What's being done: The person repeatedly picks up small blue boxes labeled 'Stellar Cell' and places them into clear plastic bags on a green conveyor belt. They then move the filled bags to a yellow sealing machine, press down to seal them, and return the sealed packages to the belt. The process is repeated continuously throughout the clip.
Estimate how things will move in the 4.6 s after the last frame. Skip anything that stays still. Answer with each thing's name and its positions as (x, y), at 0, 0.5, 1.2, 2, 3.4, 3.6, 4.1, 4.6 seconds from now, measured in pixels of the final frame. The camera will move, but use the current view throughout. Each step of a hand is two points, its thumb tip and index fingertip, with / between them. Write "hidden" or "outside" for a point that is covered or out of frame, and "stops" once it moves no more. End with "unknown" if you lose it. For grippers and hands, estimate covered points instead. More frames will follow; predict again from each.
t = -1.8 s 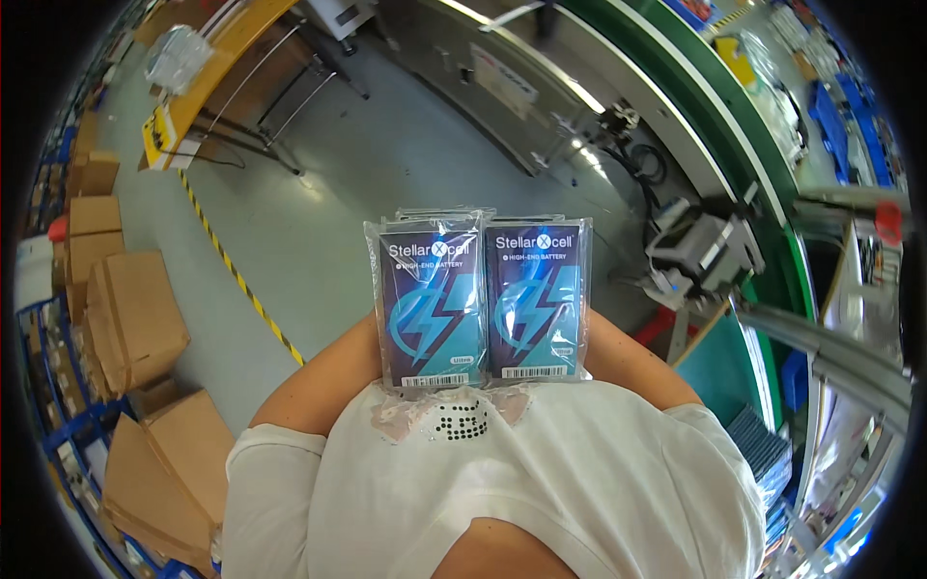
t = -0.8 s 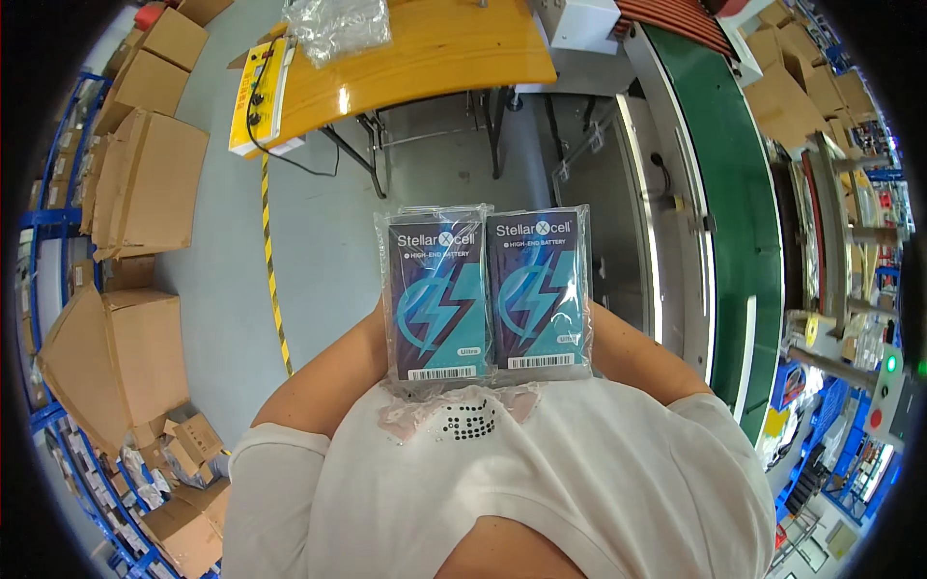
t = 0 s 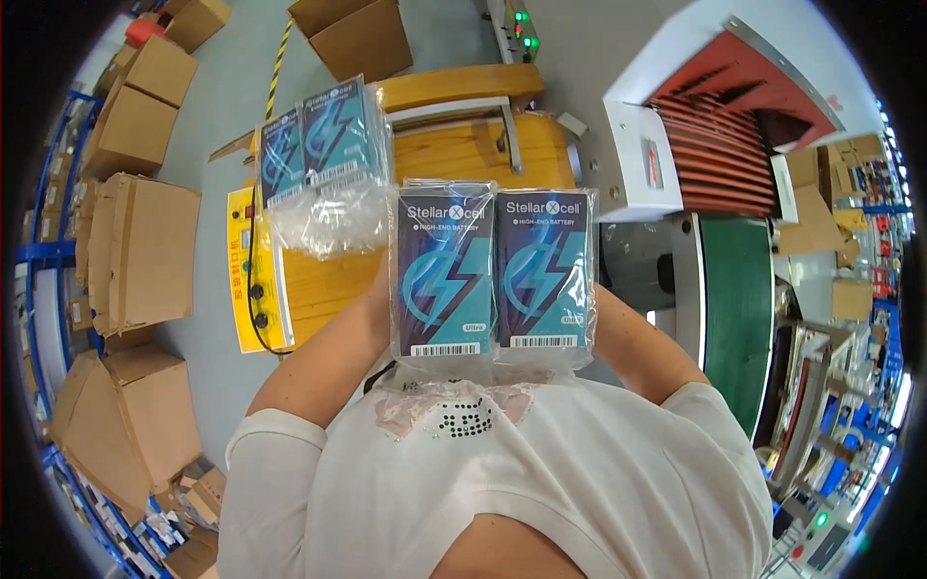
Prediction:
double stack of bagged blue boxes: (494, 275) (469, 278) (467, 279) (467, 285) (464, 257) (459, 248) (454, 225) (454, 223)
left hand: (437, 223)/(473, 236) (417, 239)/(451, 245) (417, 254)/(447, 255) (419, 290)/(447, 287) (425, 249)/(453, 242) (419, 236)/(447, 225) (404, 215)/(433, 200) (408, 252)/(433, 241)
right hand: (527, 237)/(502, 254) (502, 238)/(481, 253) (523, 237)/(508, 255) (551, 268)/(518, 278) (529, 242)/(507, 246) (528, 234)/(508, 236) (521, 220)/(497, 222) (538, 210)/(499, 215)

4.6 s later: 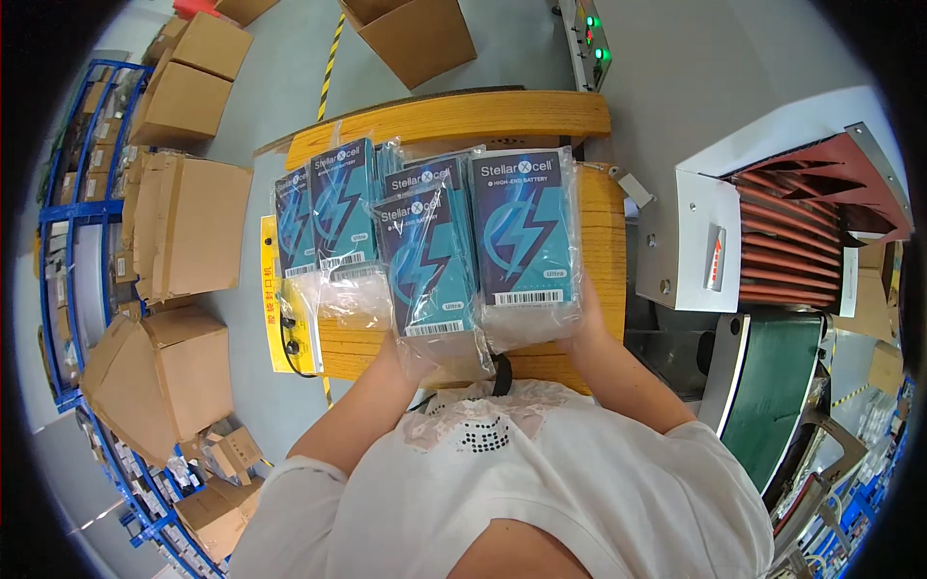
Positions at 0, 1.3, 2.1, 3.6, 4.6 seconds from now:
double stack of bagged blue boxes: (479, 253) (493, 240) (479, 218) (472, 316) hidden
left hand: (430, 279)/(460, 271) (433, 293)/(463, 298) (436, 232)/(463, 221) (497, 442)/(491, 439) outside
right hand: (581, 249)/(538, 250) (570, 279)/(543, 274) (536, 242)/(514, 231) (449, 473)/(453, 466) outside/(469, 572)

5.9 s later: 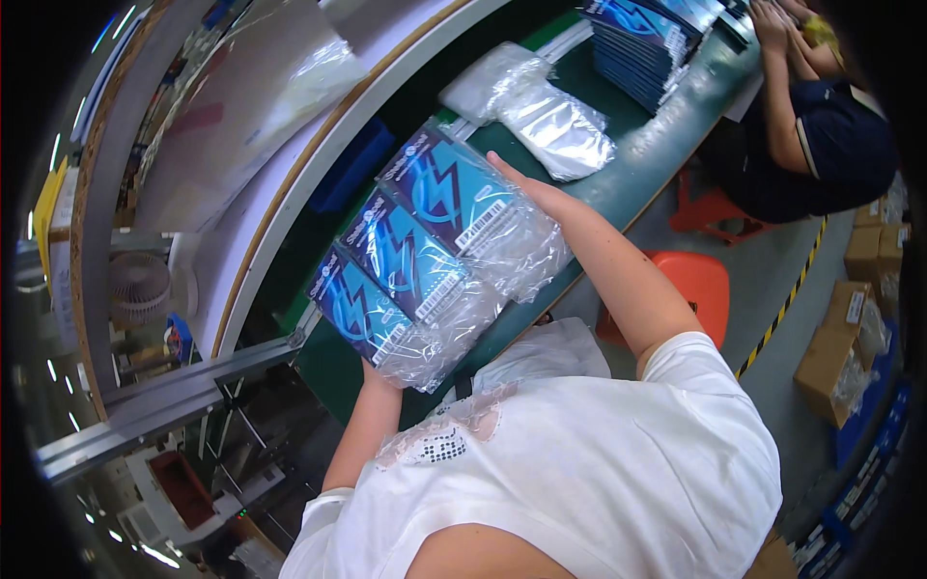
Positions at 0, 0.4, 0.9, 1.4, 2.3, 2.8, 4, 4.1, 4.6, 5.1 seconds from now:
triple stack of bagged blue boxes: (427, 253) (427, 259) (425, 267) (419, 272) (405, 288) (404, 290) (407, 314) stops
orange plastic stool: (681, 297) (681, 297) (681, 297) (681, 297) (681, 297) (681, 297) (681, 297) (681, 297) (700, 261) hidden
left hand: (379, 315)/(400, 304) (383, 308)/(406, 295) (375, 314)/(399, 299) (362, 314)/(388, 296) (343, 329)/(367, 303) (328, 360)/(353, 335) (678, 171)/(656, 134) (673, 182)/(657, 157) (626, 176)/(603, 141) (601, 194)/(597, 173)
right hand: (489, 153)/(469, 193) (480, 183)/(461, 223) (469, 195)/(452, 239) (464, 201)/(451, 250) (448, 205)/(440, 257) (471, 170)/(460, 214) (676, 253)/(670, 254) (687, 268)/(685, 275) (713, 252)/(717, 259) (692, 140)/(695, 141)

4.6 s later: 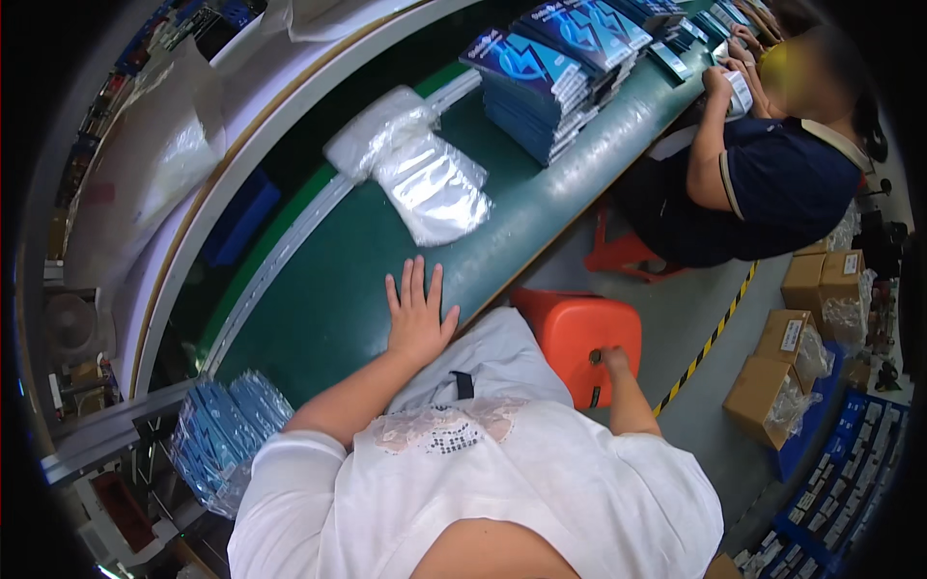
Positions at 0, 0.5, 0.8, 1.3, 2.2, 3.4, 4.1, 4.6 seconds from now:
flat stack of clear plastic bags: (433, 191) (433, 191) (433, 191) (433, 191) (418, 165) (401, 167) (407, 174) (396, 162)
wrapped bundle of clear plastic bags: (380, 132) (380, 132) (380, 132) (380, 132) (350, 129) (343, 112) (337, 98) (329, 83)
left hand: (453, 313)/(436, 271) (421, 327)/(421, 305) (432, 342)/(430, 314) (453, 307)/(405, 264) (431, 222)/(431, 199) (431, 209)/(417, 187) (462, 220)/(451, 187) (447, 205)/(435, 175)
right hand: (601, 347)/(607, 351) (634, 209)/(639, 208) (649, 159)/(654, 160) (604, 254)/(608, 257) (371, 106)/(372, 99) (452, 172)/(439, 171) (354, 115)/(339, 90) (353, 59)/(352, 59)

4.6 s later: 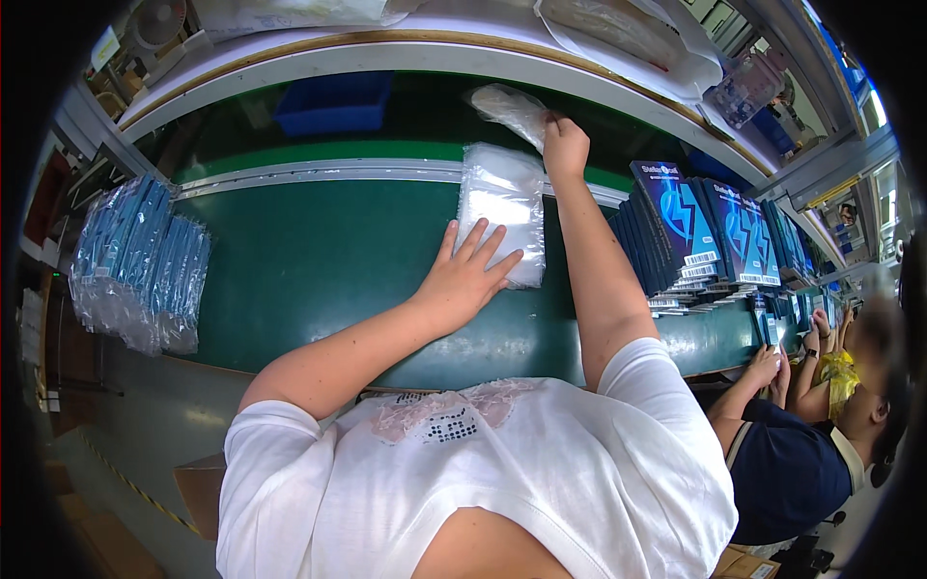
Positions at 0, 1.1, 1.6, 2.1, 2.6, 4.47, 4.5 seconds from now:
flat stack of clear plastic bags: (503, 214) (520, 223) stops
wrapped bundle of clear plastic bags: (514, 113) (515, 155) stops
blue Stellar Cell box: (676, 217) (658, 181) (519, 329) (513, 300) (492, 275) (351, 255) (351, 255)
blue Stellar Cell box: hidden hidden (679, 226) (679, 226) (679, 226) (498, 313) (495, 309)
clear plastic bag: hidden (501, 232) (507, 223) (503, 215) (475, 223) (358, 271) (358, 271)
left hand: (503, 283)/(518, 253) (478, 259)/(494, 252) (487, 252)/(499, 245) (479, 265)/(491, 256) (485, 241)/(493, 234) (476, 253)/(487, 244) (472, 252)/(485, 242)
right hand: (547, 116)/(544, 116) (635, 194)/(680, 153) (539, 308)/(508, 274) (529, 281)/(529, 259) (512, 317)/(526, 275) (526, 298)/(499, 264) (523, 291)/(498, 257)

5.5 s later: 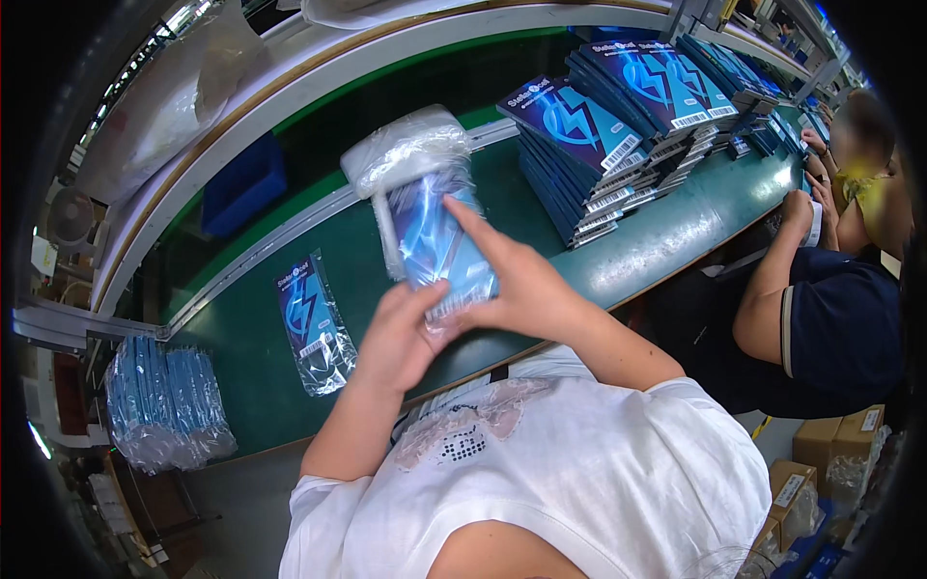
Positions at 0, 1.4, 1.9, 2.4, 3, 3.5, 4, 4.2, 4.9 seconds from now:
blue Stellar Cell box: (440, 243) (301, 318) stops
blue Stellar Cell box: (569, 126) (527, 126) (450, 292) (458, 310) (455, 280) (448, 270) (494, 189) (456, 275) (274, 300)
clear plastic bag: (439, 249) (298, 333) stops
clear plastic bag: hidden (422, 221) (417, 203) (421, 210) (416, 205) (436, 229) (497, 208) (451, 283) (276, 310)
left hand: (436, 282)/(457, 267) (404, 263)/(417, 245) (409, 255)/(415, 240) (394, 243)/(392, 232) (391, 254)/(394, 238) (421, 257)/(414, 240) (437, 287)/(476, 281) (394, 274)/(465, 283) (309, 321)/(257, 292)
right hand: (455, 293)/(452, 231) (521, 174)/(549, 87) (452, 263)/(431, 248) (454, 286)/(445, 244) (457, 251)/(453, 233) (465, 263)/(476, 270) (506, 276)/(499, 232) (440, 363)/(423, 365) (439, 430)/(405, 431)

